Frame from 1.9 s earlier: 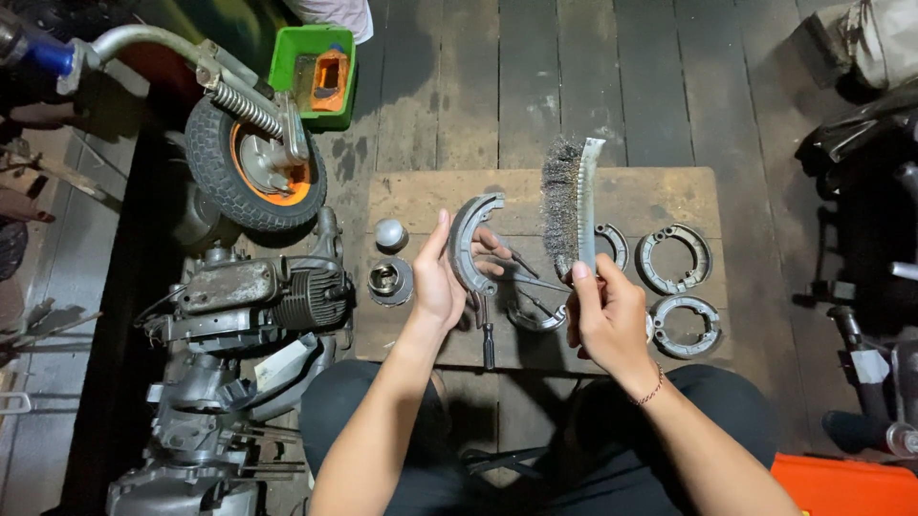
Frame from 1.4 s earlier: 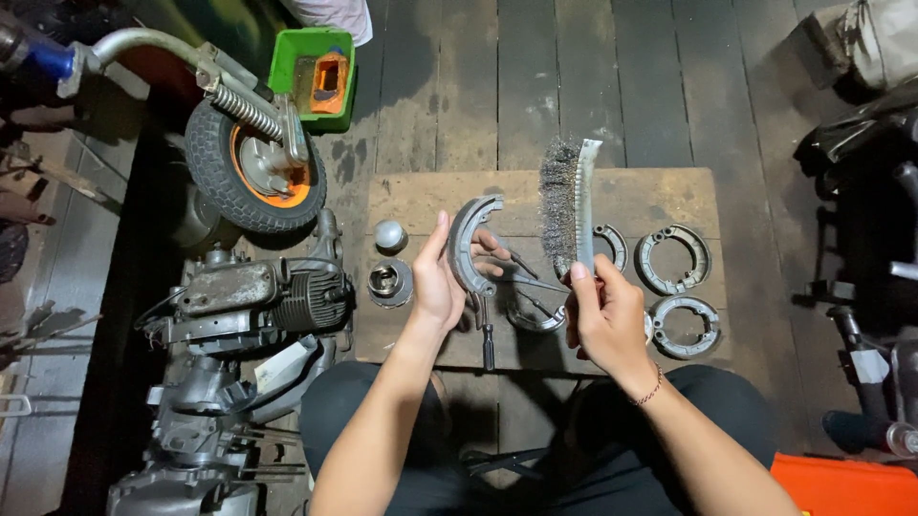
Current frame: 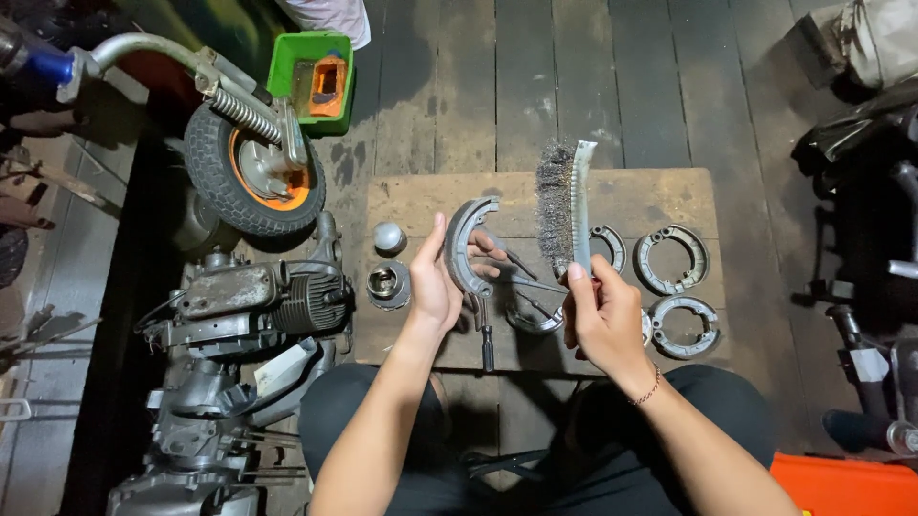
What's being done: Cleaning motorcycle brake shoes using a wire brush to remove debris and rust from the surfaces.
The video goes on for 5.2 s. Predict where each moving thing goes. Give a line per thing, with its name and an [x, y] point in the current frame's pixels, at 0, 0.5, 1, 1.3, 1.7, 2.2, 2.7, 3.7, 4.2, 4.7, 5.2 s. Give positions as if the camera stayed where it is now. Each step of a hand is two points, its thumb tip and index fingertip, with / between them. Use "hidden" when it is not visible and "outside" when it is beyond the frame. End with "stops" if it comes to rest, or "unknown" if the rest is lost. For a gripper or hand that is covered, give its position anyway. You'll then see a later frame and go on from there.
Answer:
wire brush: [567, 214] [566, 214] [564, 213] [564, 212] [564, 213] [563, 214] [565, 214] [567, 216] [567, 216] [566, 216] [549, 222]

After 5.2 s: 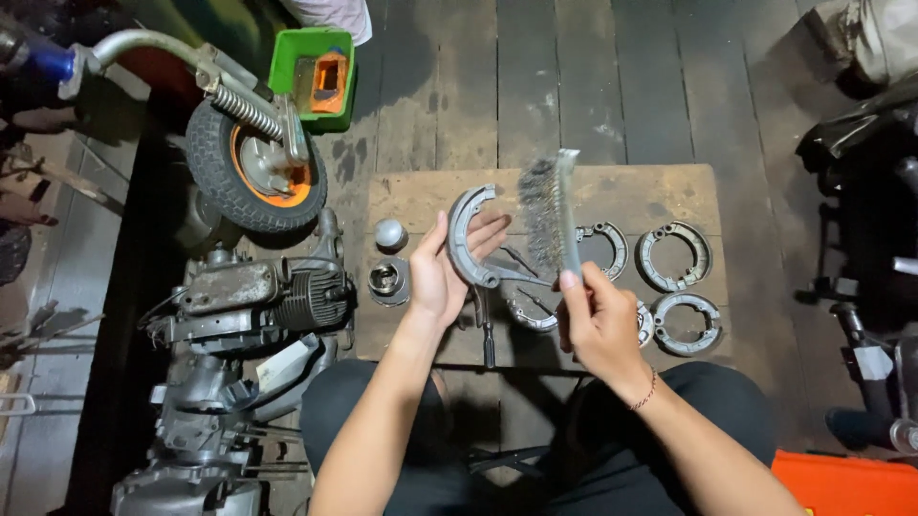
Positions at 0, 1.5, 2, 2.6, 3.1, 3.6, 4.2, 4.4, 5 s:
curved metal brake shoe: [459, 236] [447, 211] [480, 214] [495, 225] [459, 208] [491, 225] [478, 221] [475, 215] [499, 237]
wire brush: [552, 221] [497, 258] [524, 239] [540, 231] [506, 255] [536, 234] [520, 245] [515, 242] [542, 231]
left hand: [439, 209]/[477, 207] [443, 223]/[450, 206] [476, 236]/[475, 217] [492, 243]/[491, 225] [454, 220]/[458, 198] [489, 249]/[491, 232] [472, 246]/[477, 235] [478, 237]/[471, 216] [505, 257]/[505, 238]
right hand: [570, 273]/[556, 301] [522, 309]/[525, 331] [539, 293]/[543, 319] [550, 286]/[549, 315] [527, 306]/[530, 331] [546, 292]/[543, 317] [540, 300]/[545, 329] [536, 300]/[540, 328] [551, 289]/[548, 317]

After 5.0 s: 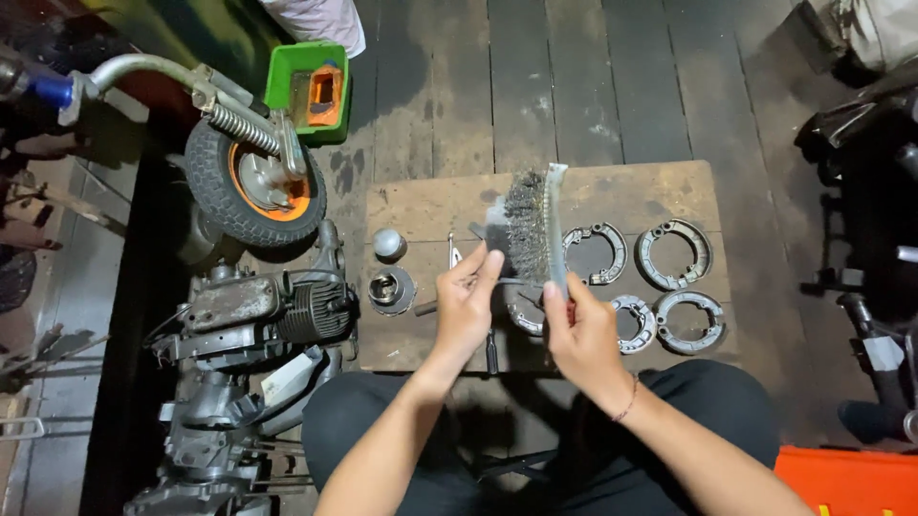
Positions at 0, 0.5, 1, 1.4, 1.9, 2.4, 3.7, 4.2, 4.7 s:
curved metal brake shoe: [496, 236] [458, 211] [501, 239] [493, 235] [445, 215] [488, 231] [476, 222] stops
wire brush: [538, 229] [505, 249] [543, 225] [531, 233] [541, 225] [529, 233] [521, 232] stops
left hand: [503, 256]/[502, 237] [461, 231]/[456, 213] [501, 263]/[494, 244] [497, 253]/[492, 234] [447, 223]/[452, 203] [483, 247]/[483, 229] [473, 240]/[475, 221] stops
right hand: [549, 287]/[547, 314] [523, 306]/[526, 331] [553, 280]/[549, 310] [546, 289]/[543, 319] [555, 280]/[548, 311] [545, 288]/[543, 322] [543, 286]/[546, 315] stops

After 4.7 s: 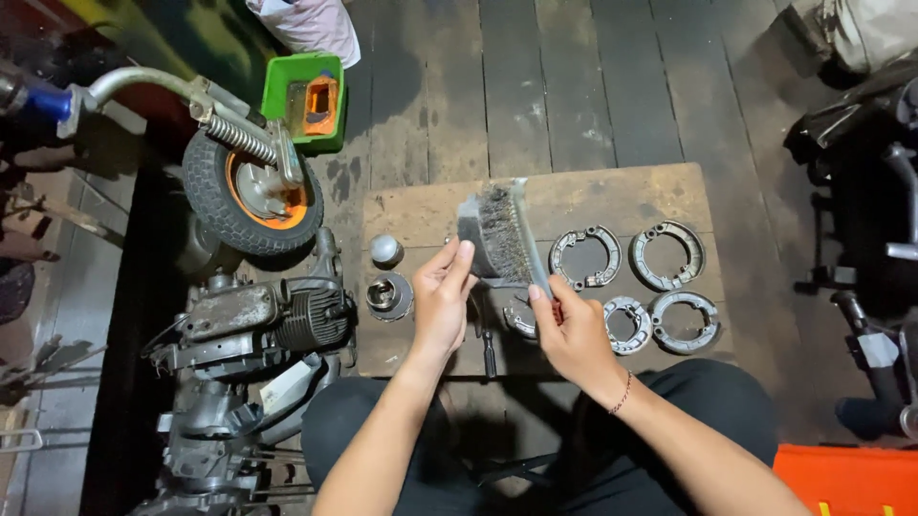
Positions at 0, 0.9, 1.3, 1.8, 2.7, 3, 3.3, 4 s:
left hand: [466, 249]/[469, 232] [463, 243]/[464, 226] [472, 253]/[469, 237] [484, 256]/[481, 240] [467, 247]/[462, 231] [472, 253]/[466, 238] [480, 252]/[470, 240] [456, 245]/[459, 233]

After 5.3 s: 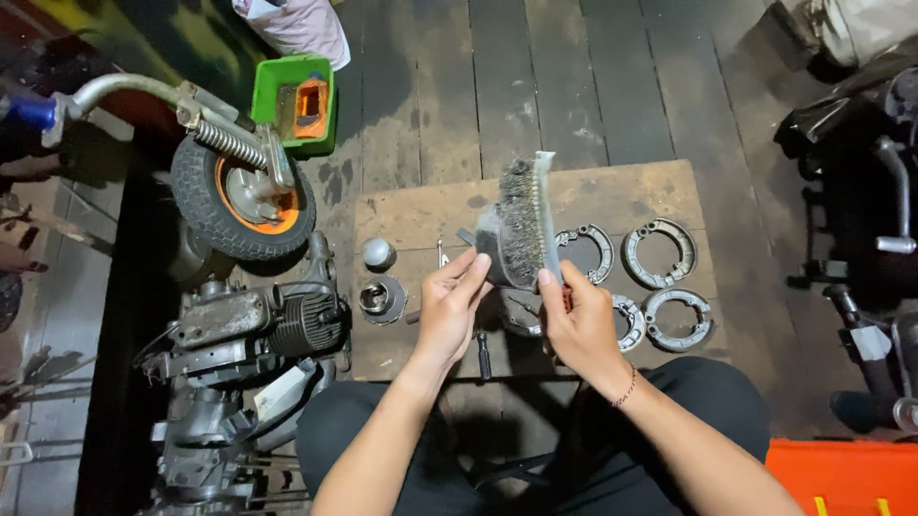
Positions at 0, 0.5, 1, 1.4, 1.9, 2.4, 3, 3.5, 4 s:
curved metal brake shoe: [489, 245] [430, 248] [454, 244] [462, 243] [469, 237] [463, 231] [452, 231] [456, 234] [466, 233]
wire brush: [531, 221] [558, 211] [556, 211] [541, 220] [536, 218] [496, 245] [480, 253] [486, 249] [496, 243]
left hand: [483, 263]/[485, 246] [409, 231]/[429, 223] [445, 232]/[459, 225] [448, 236]/[463, 217] [455, 236]/[467, 216] [455, 232]/[461, 210] [442, 235]/[453, 219] [449, 234]/[460, 217] [458, 235]/[464, 213]
right hand: [542, 273]/[545, 310] [565, 269]/[549, 294] [565, 266]/[549, 292] [554, 276]/[539, 301] [551, 274]/[539, 301] [518, 296]/[523, 321] [508, 306]/[515, 324] [510, 306]/[520, 326] [519, 296]/[528, 320]

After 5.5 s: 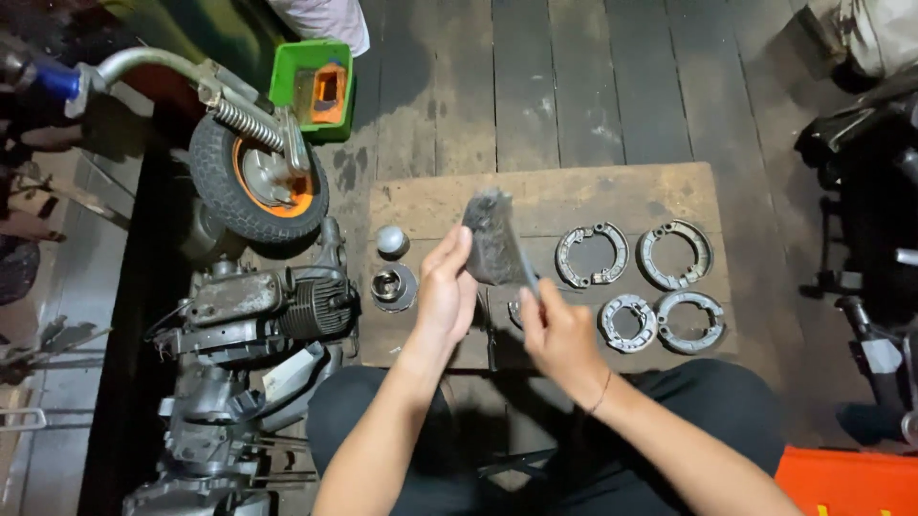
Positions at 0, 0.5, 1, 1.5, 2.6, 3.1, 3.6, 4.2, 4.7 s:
curved metal brake shoe: [472, 229] [479, 228] [495, 241] [478, 237] [464, 215] [469, 218] [471, 220] [469, 221] [493, 235]
wire brush: [501, 242] [512, 236] [533, 218] [576, 187] [505, 240] [508, 243] [514, 235] [514, 242] [539, 227]
left hand: [468, 230]/[474, 207] [471, 228]/[479, 210] [490, 240]/[492, 221] [467, 236]/[474, 218] [458, 221]/[455, 198] [463, 230]/[459, 205] [465, 235]/[463, 211] [464, 232]/[462, 207] [488, 250]/[483, 221]
right hand: [525, 293]/[534, 317] [526, 288]/[537, 311] [545, 268]/[543, 289] [571, 247]/[565, 272] [526, 291]/[530, 324] [525, 295]/[527, 327] [528, 290]/[527, 317] [529, 298]/[531, 324] [545, 284]/[542, 311]

